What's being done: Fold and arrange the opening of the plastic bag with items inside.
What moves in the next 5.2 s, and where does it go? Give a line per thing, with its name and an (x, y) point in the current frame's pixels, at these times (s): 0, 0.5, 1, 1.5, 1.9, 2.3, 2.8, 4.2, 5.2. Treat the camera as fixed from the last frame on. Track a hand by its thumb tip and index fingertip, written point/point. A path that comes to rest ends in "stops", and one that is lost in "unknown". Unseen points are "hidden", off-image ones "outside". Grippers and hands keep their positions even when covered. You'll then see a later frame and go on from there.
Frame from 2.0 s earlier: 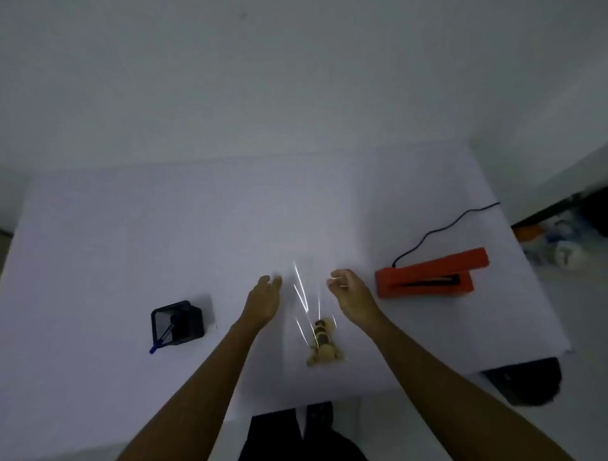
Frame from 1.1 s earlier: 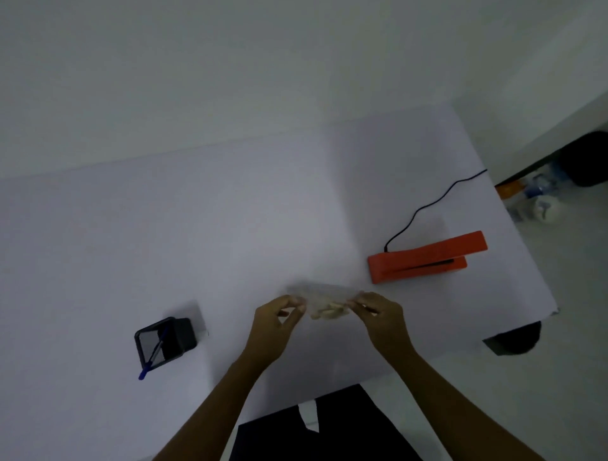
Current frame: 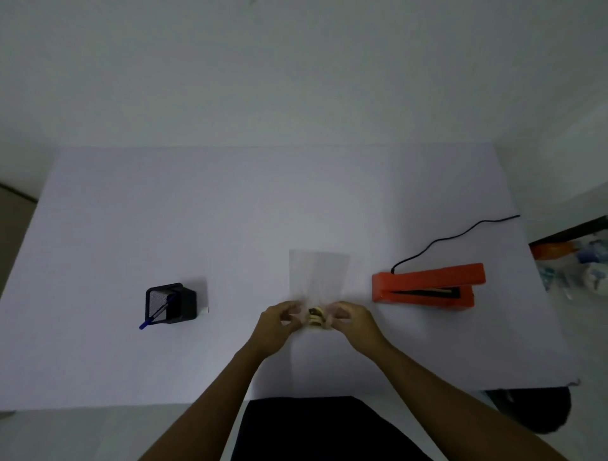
clear plastic bag with small plush toy: (317, 293) (317, 300) (314, 302) (312, 302) (310, 311) (310, 316) (309, 316) (308, 310) (307, 308)
left hand: (303, 319)/(301, 303) (300, 320)/(298, 325) (296, 317)/(295, 324) (295, 322)/(296, 324) (299, 324)/(289, 334) (297, 330)/(288, 337) (298, 327)/(282, 336) (300, 325)/(275, 329) (298, 326)/(273, 328)
right hand: (330, 322)/(327, 313) (328, 321)/(326, 322) (324, 321)/(322, 318) (329, 320)/(326, 321) (323, 330)/(326, 335) (319, 336)/(326, 342) (325, 334)/(340, 347) (320, 261)/(309, 272) (322, 240)/(309, 246)

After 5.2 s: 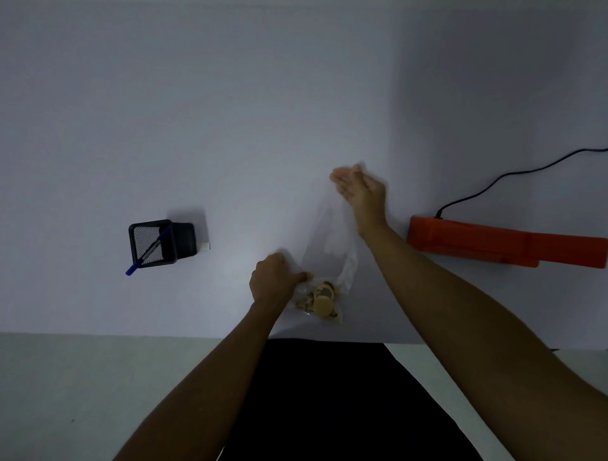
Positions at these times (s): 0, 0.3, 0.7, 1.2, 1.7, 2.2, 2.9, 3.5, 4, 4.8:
clear plastic bag with small plush toy: (330, 261) (329, 271) (328, 265) (333, 262) (330, 266) (332, 263) (333, 264) (331, 270) (344, 282) (478, 312)
left hand: (315, 273)/(286, 274) (315, 274)/(286, 274) (316, 274)/(286, 271) (317, 273)/(287, 272) (317, 273)/(286, 273) (323, 263)/(302, 238) (340, 215)/(325, 219) (318, 226)/(322, 230) (329, 258)/(330, 267) (466, 290)/(464, 294)
right hand: (354, 169)/(336, 175) (334, 237)/(314, 246) (352, 238)/(333, 245) (387, 181)/(366, 185) (338, 215)/(321, 222) (358, 181)/(340, 193) (364, 181)/(343, 193) (368, 206)/(361, 208) (371, 267)/(358, 279) (512, 303)/(492, 313)

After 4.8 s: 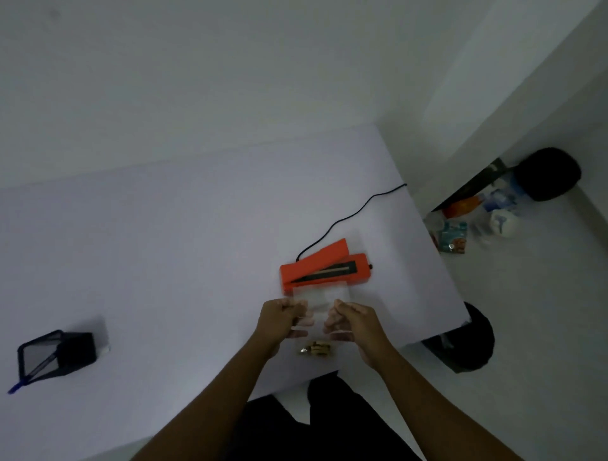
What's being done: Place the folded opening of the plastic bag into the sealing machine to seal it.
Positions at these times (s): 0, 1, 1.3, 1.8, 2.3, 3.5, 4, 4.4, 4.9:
clear plastic bag with small plush toy: (319, 318) (332, 315) (331, 317) stops
left hand: (304, 304)/(308, 309) (312, 289)/(321, 301) (313, 299)/(322, 305) stops
right hand: (336, 302)/(329, 316) (341, 292)/(338, 297) (342, 290)/(338, 298) (347, 292)/(341, 300) (348, 293)/(344, 300) (354, 235)/(355, 241) (357, 245)/(360, 243) (361, 245)/(364, 244) (364, 248)/(369, 250)

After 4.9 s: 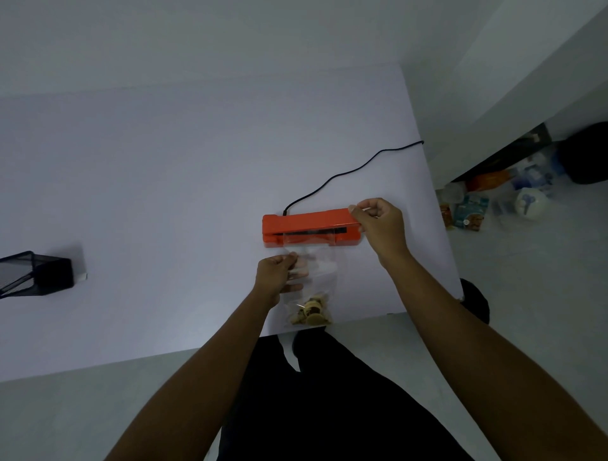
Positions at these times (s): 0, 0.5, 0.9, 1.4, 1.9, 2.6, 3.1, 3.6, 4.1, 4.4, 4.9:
left hand: (295, 254)/(301, 262) (295, 255)/(299, 261) (294, 256)/(299, 262) (294, 256)/(298, 262) (294, 255)/(298, 262) (294, 256)/(298, 263) (293, 255)/(299, 261) (293, 254)/(299, 264) (293, 252)/(298, 259) (295, 241)/(302, 246) (294, 234)/(302, 238)
right hand: (354, 205)/(358, 208) (354, 214)/(360, 219) (353, 216)/(360, 223) (352, 217)/(361, 228) (352, 216)/(362, 230) (351, 217)/(364, 231) (354, 208)/(357, 221) (307, 198)/(304, 194) (353, 227)/(349, 232) (349, 250)/(347, 253) (342, 241)/(356, 211)

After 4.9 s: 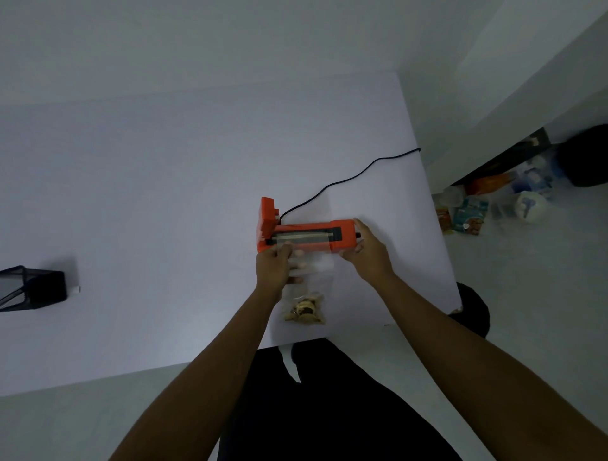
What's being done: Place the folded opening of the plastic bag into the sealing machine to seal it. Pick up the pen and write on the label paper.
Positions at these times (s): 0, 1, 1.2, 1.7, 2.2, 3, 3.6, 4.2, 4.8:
clear plastic bag with small plush toy: (306, 280) (336, 248) (345, 251) (313, 275) (25, 333) outside outside outside outside
left hand: (288, 246)/(297, 250) (314, 230)/(321, 233) (317, 239)/(325, 240) (289, 255)/(299, 257) (188, 263)/(198, 264) (85, 266)/(96, 268) (95, 233)/(107, 236) outside/(8, 237) outside
right hand: (338, 253)/(352, 221) (339, 247)/(354, 219) (338, 250)/(352, 221) (329, 248)/(324, 253) (238, 255)/(228, 265) (122, 262)/(125, 265) (156, 222)/(152, 221) (72, 253)/(68, 248) outside

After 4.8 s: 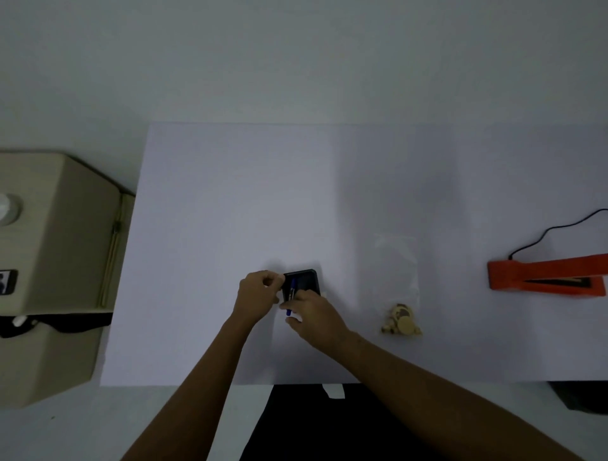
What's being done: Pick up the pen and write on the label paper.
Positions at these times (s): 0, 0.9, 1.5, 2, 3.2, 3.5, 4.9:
black mesh pen holder: (301, 284) (271, 272) stops
blue pen: (292, 296) (368, 291) (371, 291) (383, 302) (379, 295) (381, 298) (352, 299)
small blue pen cap: hidden (364, 260) (338, 298) hidden hidden hidden (273, 305)
left hand: (282, 277)/(282, 282) (253, 265)/(251, 274) (347, 304)/(345, 294) (360, 323)/(344, 344) (269, 307)/(269, 314) (299, 309)/(291, 309) (318, 303)/(314, 301)
right hand: (289, 315)/(283, 301) (370, 263)/(360, 256) (353, 284)/(343, 284) (361, 312)/(357, 314) (361, 292)/(351, 293) (361, 295)/(353, 296) (341, 291)/(338, 290)

